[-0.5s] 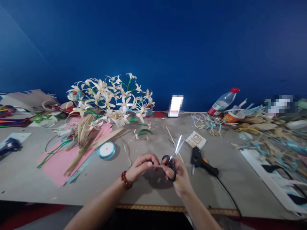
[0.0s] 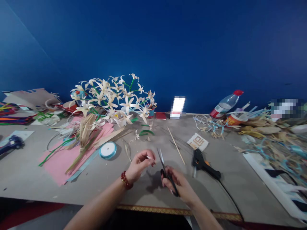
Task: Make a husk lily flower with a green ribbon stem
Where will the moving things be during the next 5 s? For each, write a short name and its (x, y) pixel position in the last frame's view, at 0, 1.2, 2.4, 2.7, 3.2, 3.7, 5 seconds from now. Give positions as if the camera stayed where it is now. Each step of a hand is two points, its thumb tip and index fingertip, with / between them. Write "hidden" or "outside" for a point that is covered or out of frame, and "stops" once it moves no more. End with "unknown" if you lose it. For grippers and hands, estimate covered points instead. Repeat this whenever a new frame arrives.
black-handled scissors: (166, 172) (166, 178) (164, 162) (162, 172) (163, 168) stops
small pale husk petal piece: (149, 158) (151, 158) (156, 161) (153, 156) stops
right hand: (162, 178)/(164, 177) (161, 187)/(172, 185) (157, 168)/(159, 169) (156, 178)/(167, 181) (159, 175)/(166, 175) (161, 174)/(167, 171) (162, 173)/(169, 174)

